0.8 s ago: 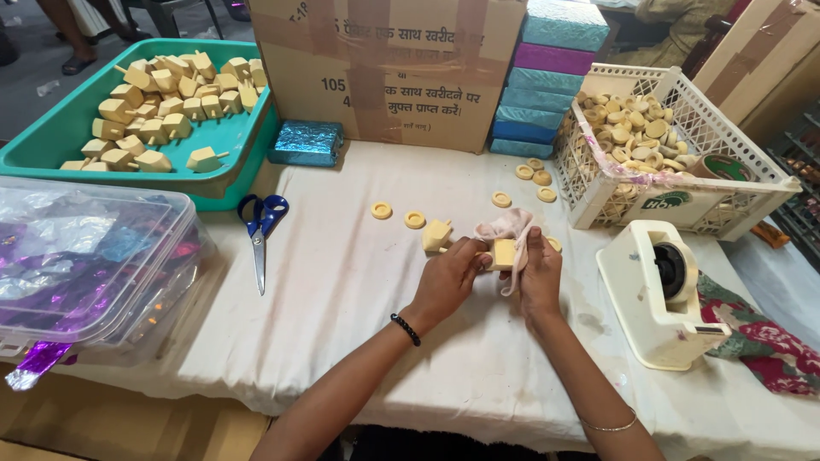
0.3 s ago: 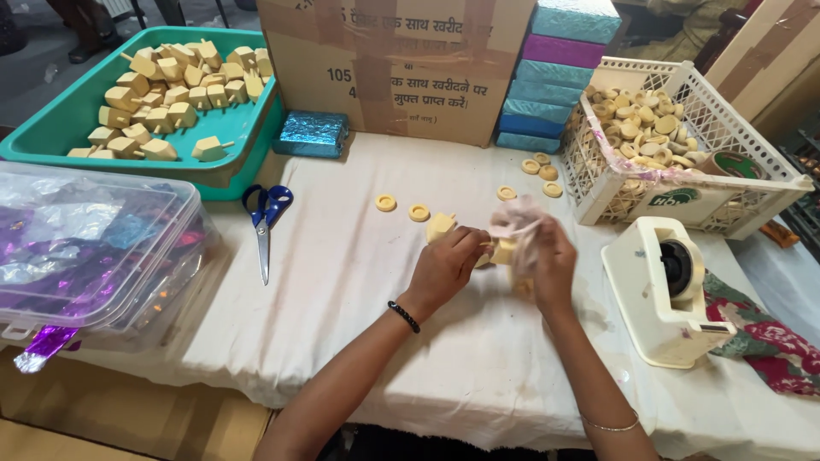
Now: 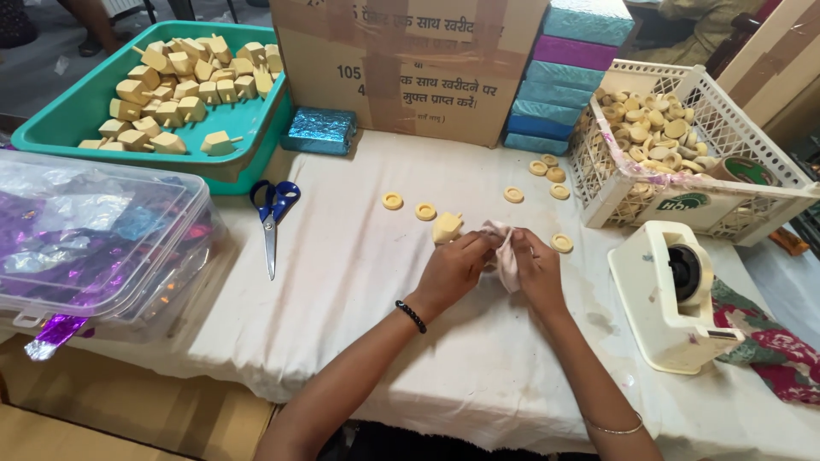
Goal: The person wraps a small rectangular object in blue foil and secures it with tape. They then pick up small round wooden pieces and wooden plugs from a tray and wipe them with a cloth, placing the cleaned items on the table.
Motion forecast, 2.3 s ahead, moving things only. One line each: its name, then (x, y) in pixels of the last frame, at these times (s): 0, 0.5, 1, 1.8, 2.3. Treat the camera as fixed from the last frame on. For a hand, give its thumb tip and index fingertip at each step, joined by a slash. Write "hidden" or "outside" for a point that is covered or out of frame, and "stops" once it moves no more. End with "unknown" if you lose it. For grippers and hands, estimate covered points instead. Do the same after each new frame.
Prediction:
pale pink cloth: (505, 254) (517, 239) (512, 224) (482, 238) (496, 245)
wooden plug with stem: (507, 251) (506, 248) (503, 239) (493, 271) (484, 266)
left hand: (487, 255)/(496, 241) (517, 262)/(497, 240) (509, 255)/(506, 241) (486, 246)/(500, 261) (484, 240)/(489, 248)
right hand: (515, 233)/(499, 239) (531, 232)/(519, 228) (531, 230)/(530, 222) (510, 245)/(503, 234) (502, 246)/(517, 258)

